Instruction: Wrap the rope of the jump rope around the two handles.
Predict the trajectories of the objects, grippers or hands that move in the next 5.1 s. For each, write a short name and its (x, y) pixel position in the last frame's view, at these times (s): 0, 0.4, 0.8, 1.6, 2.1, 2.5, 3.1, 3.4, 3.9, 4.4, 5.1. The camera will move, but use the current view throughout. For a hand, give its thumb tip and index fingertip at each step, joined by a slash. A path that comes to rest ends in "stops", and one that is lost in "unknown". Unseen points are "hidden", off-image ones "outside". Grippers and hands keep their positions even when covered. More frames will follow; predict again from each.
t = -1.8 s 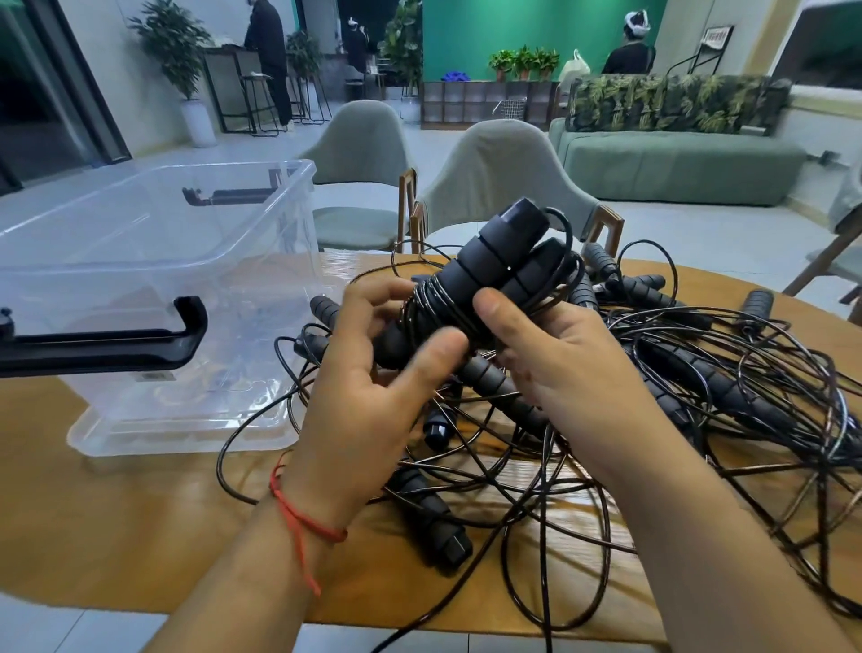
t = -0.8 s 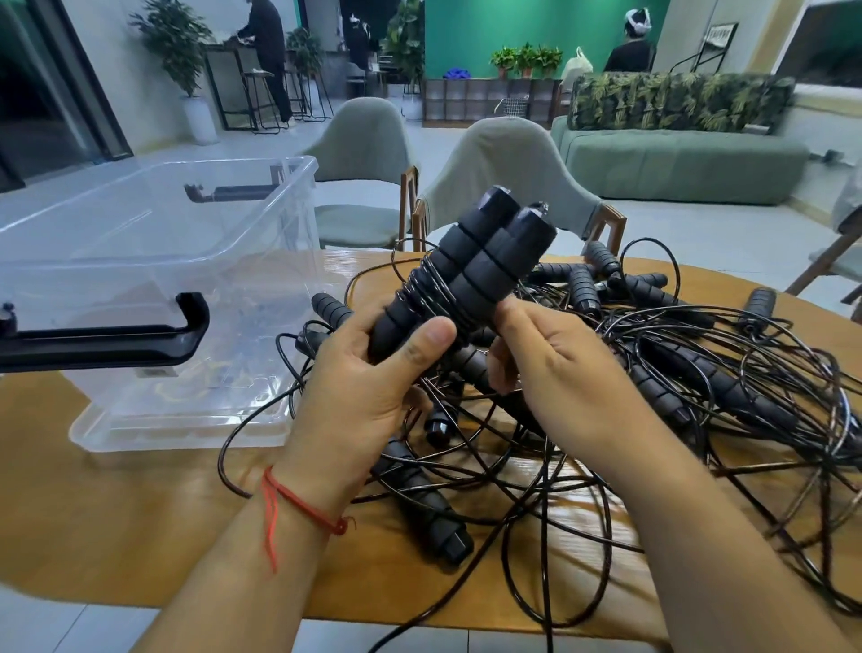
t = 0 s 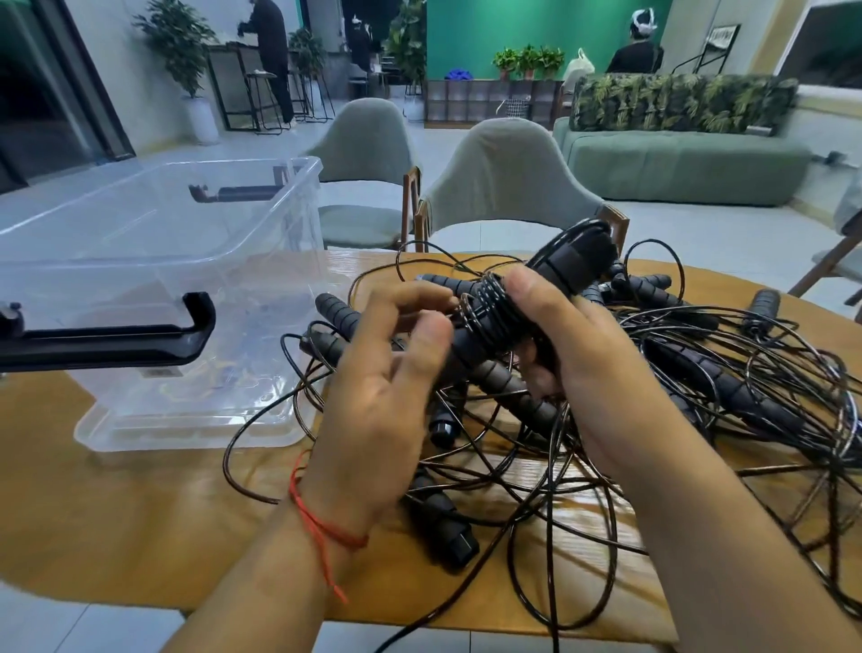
black jump rope with foam handles: (509, 303) (486, 348) (489, 341) (503, 305) (501, 377) (515, 323) (450, 284) (493, 300) (498, 364) (480, 324) (499, 425)
left hand: (438, 324)/(449, 306) (442, 327)/(519, 428) (518, 387)/(505, 398) (497, 351)/(471, 293) (473, 349)/(544, 417) (512, 375)/(504, 338) (458, 325)/(423, 280) (488, 363)/(451, 280) (469, 369)/(538, 429) (473, 374)/(441, 301) (532, 490)/(567, 487)
right hand: (505, 275)/(492, 327) (516, 316)/(462, 354) (500, 310)/(474, 342) (492, 285)/(480, 304) (499, 351)/(455, 359) (538, 295)/(479, 304) (497, 298)/(474, 317) (489, 296)/(469, 316) (510, 352)/(461, 344) (460, 327)/(456, 336) (492, 373)/(448, 389)

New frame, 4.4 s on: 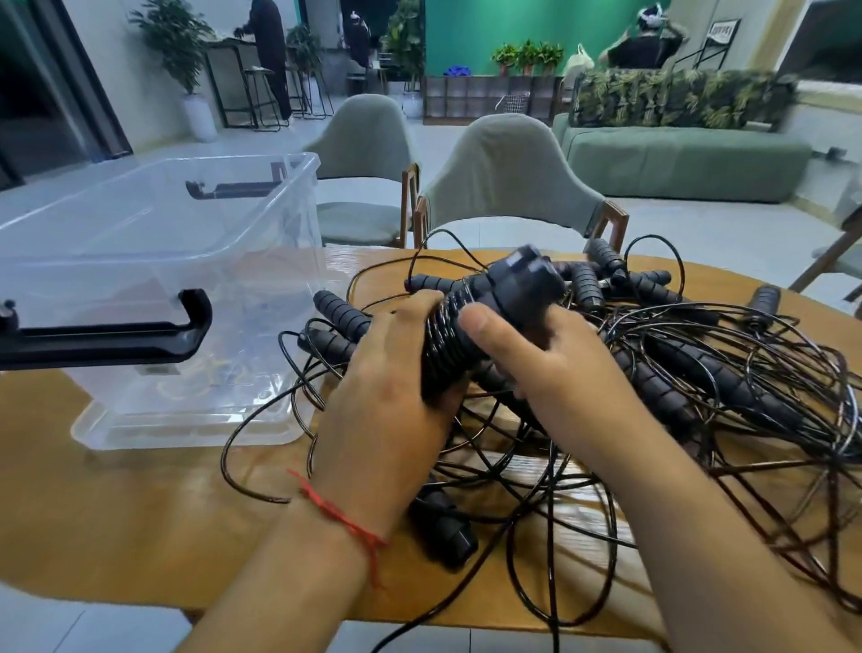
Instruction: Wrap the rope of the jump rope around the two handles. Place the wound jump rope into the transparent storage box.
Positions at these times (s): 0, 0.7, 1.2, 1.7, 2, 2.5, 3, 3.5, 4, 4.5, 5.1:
black jump rope with foam handles: (478, 320) (497, 422) (480, 339) (471, 321) (483, 381) (476, 343) (463, 315) (479, 316) (447, 299) (429, 261) (151, 103)
left hand: (471, 371)/(439, 298) (530, 488)/(565, 485) (516, 399)/(491, 403) (472, 385)/(430, 325) (525, 451)/(515, 406) (495, 409)/(478, 407) (471, 377)/(427, 308) (448, 345)/(463, 349) (425, 346)/(403, 284) (385, 357)/(367, 261) (48, 250)/(90, 229)
right hand: (458, 323)/(454, 333) (490, 370)/(446, 386) (483, 349)/(467, 330) (437, 322)/(445, 325) (478, 348)/(462, 350) (479, 361)/(466, 341) (449, 310)/(449, 327) (511, 292)/(476, 312) (474, 305)/(449, 300) (452, 248)/(426, 255) (95, 114)/(161, 72)

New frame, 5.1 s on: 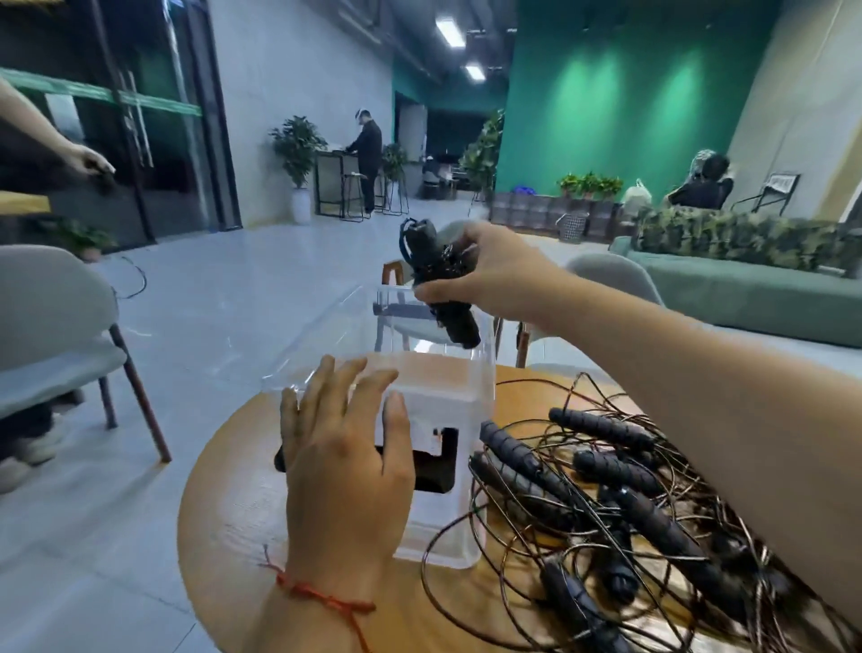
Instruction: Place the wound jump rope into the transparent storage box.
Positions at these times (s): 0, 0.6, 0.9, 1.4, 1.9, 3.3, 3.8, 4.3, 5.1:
black jump rope with foam handles: (440, 283) (418, 376) (417, 380) (416, 386) (416, 389) hidden (410, 383) stops
left hand: (390, 397)/(396, 375) (380, 405)/(391, 409) (385, 402)/(398, 408) (398, 407)/(407, 408) (390, 404)/(400, 407) (395, 408)/(404, 408) (403, 406)/(413, 407) (393, 407)/(405, 405) (386, 409)/(398, 400)
right hand: (413, 292)/(443, 258) (397, 398)/(408, 363) unknown

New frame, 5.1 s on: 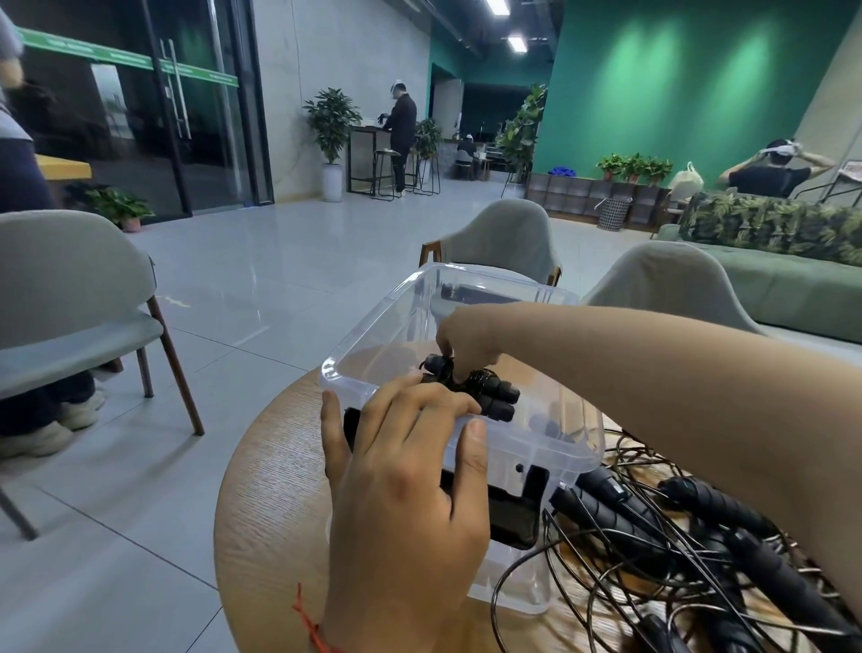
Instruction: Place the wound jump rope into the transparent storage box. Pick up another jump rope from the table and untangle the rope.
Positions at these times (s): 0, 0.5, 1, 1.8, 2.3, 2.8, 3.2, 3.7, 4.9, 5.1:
black jump rope with foam handles: (471, 388) (455, 417) stops
black jump rope with foam handles: hidden hidden hidden hidden hidden hidden hidden (818, 554) (803, 598) (826, 633)
left hand: (470, 427)/(481, 414) (472, 428)/(481, 417) (507, 436)/(512, 397) (817, 569)/(826, 544) outside outside outside (833, 562)/(825, 548) (806, 513)/(796, 497) (835, 528)/(833, 510)
right hand: (462, 373)/(456, 354) (474, 346)/(469, 342) (512, 320)/(501, 314) outside outside outside outside outside outside outside

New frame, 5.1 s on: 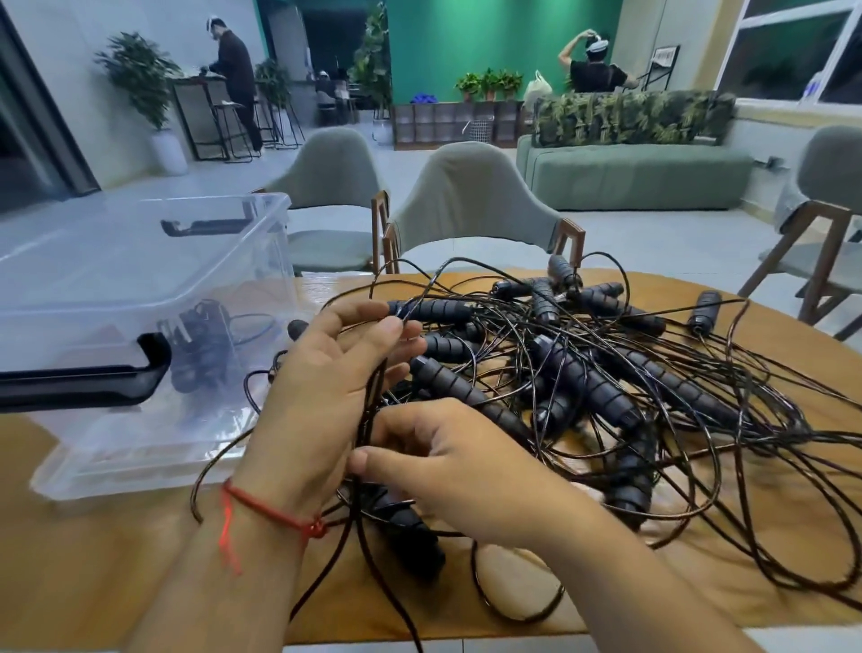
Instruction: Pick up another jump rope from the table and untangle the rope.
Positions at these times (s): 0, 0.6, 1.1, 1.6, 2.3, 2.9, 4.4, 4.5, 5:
black jump rope with foam handles: (370, 397) (429, 351) (360, 358) (364, 377) (481, 329) (454, 334) (408, 332) (425, 322) (426, 329)
left hand: (389, 320)/(391, 308) (416, 360)/(414, 363) (331, 341)/(342, 350) (338, 303)/(368, 303) (468, 371)/(489, 332) (463, 362)/(481, 366) (309, 293)/(358, 299) (394, 304)/(429, 335) (356, 296)/(398, 299)
right hand: (359, 455)/(371, 479) (458, 355)/(450, 362) (511, 305)/(480, 303) (394, 436)/(392, 404) (493, 288)/(461, 304) (473, 303)/(440, 312) (483, 358)/(494, 414) (471, 352)/(478, 403) (499, 351)/(501, 404)

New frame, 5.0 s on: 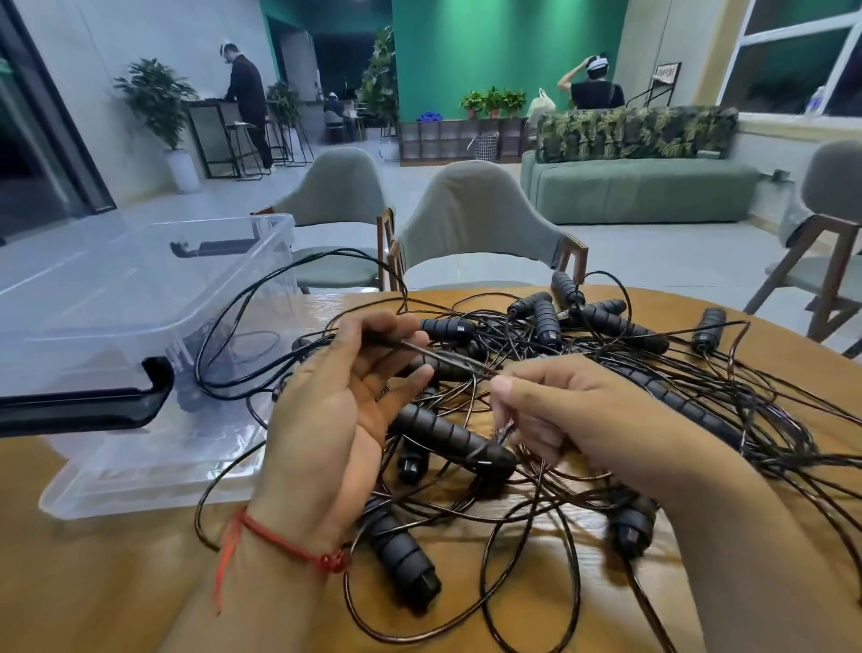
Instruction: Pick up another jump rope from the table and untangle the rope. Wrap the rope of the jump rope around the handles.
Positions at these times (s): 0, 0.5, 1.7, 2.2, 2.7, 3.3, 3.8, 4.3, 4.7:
black jump rope with foam handles: (424, 353) (415, 357) (377, 388) (314, 444) (299, 446) (337, 447) (328, 437) (345, 411) (395, 424)
left hand: (356, 321)/(397, 323) (365, 315)/(419, 324) (474, 380)/(448, 308) (346, 391)/(346, 377) (319, 377)/(318, 372) (339, 362)/(339, 364) (343, 348)/(342, 354) (321, 324)/(327, 329) (391, 355)/(405, 355)
right hand: (496, 375)/(499, 427) (462, 396)/(461, 415) outside (438, 2)/(438, 8) outside (457, 178)/(456, 175) (437, 283)/(434, 292) (382, 423)/(376, 398) (416, 425)/(415, 389)

